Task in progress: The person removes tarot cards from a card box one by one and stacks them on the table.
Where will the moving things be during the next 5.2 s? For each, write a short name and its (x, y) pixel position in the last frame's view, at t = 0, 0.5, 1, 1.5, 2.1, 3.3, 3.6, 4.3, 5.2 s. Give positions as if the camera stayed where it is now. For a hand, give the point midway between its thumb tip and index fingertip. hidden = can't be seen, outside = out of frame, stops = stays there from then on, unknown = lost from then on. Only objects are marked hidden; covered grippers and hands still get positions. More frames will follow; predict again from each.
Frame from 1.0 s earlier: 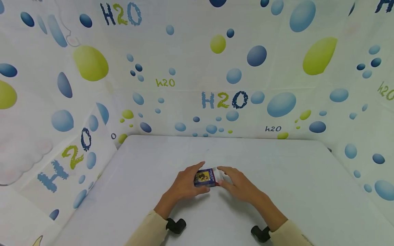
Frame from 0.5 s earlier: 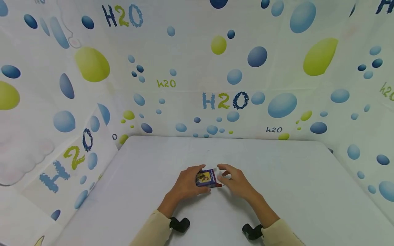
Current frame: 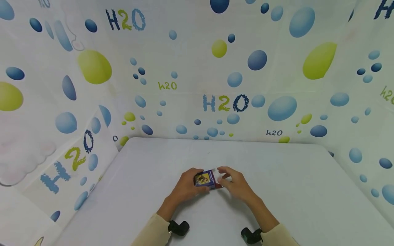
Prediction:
blue and yellow tarot card box: (204, 179) (206, 181) (208, 186) (208, 189) (208, 194) (211, 186) (211, 187) (210, 185) (208, 185)
left hand: (202, 179) (204, 182) (208, 186) (207, 190) (209, 195) (212, 187) (212, 187) (210, 185) (209, 185)
right hand: (213, 174) (214, 176) (216, 179) (217, 186) (216, 190) (219, 183) (220, 183) (220, 180) (221, 179)

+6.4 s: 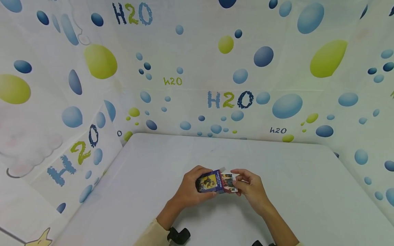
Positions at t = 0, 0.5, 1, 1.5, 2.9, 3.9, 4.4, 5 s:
blue and yellow tarot card box: (209, 182) (207, 181) (205, 179) (204, 177) (202, 177) (204, 182) (205, 184) (204, 185)
tarot card with red-orange figure: (228, 182) (228, 182) (227, 180) (226, 179) (226, 176) (229, 184) (228, 191) (228, 193)
left hand: (211, 183) (209, 182) (206, 179) (205, 177) (203, 176) (205, 182) (207, 185) (206, 186)
right hand: (228, 177) (229, 176) (230, 175) (230, 175) (233, 175) (228, 180) (225, 187) (224, 188)

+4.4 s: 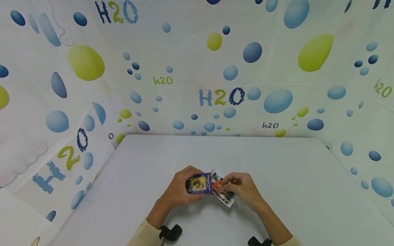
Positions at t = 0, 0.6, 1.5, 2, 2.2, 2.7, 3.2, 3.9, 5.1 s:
blue and yellow tarot card box: (198, 184) (198, 185) (191, 180) stops
left hand: (200, 185) (200, 185) (192, 180) stops

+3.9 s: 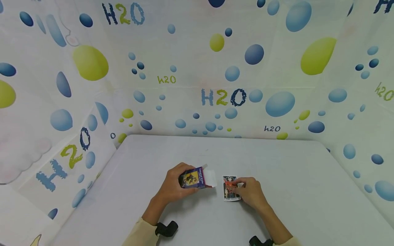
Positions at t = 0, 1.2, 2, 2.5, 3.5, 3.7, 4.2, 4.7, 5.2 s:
blue and yellow tarot card box: (191, 178) (191, 178) (198, 182) (202, 186) (208, 189) stops
left hand: (193, 179) (193, 178) (199, 182) (204, 186) (209, 191) stops
right hand: (227, 188) (227, 186) (224, 180) (217, 183) stops

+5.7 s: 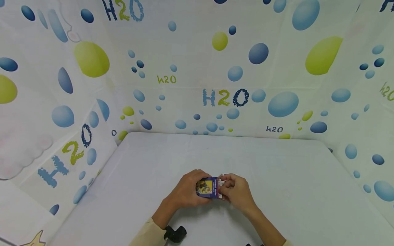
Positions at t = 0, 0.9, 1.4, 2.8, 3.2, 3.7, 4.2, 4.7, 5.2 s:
blue and yellow tarot card box: (207, 187) (204, 183) (202, 181) (196, 179) (196, 178) (194, 176) (194, 179) (197, 184) (199, 187)
tarot card with blue and white figure: (220, 187) (220, 185) (220, 183) (218, 182) (219, 182) (218, 180) (218, 183) (219, 190) (221, 196)
left hand: (207, 189) (207, 185) (205, 184) (199, 182) (199, 181) (197, 179) (196, 181) (198, 186) (200, 190)
right hand: (215, 185) (217, 179) (219, 178) (219, 178) (221, 178) (222, 179) (219, 182) (215, 184) (215, 188)

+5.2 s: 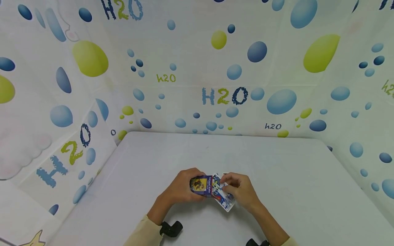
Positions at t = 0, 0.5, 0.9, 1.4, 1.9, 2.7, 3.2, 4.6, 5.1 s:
blue and yellow tarot card box: (201, 185) (199, 184) (196, 181) (194, 180) stops
tarot card with blue and white figure: (223, 193) (222, 192) (224, 186) (228, 183) (230, 182) stops
left hand: (202, 187) (201, 187) (197, 184) stops
right hand: (218, 186) (219, 185) (222, 182) (225, 179) stops

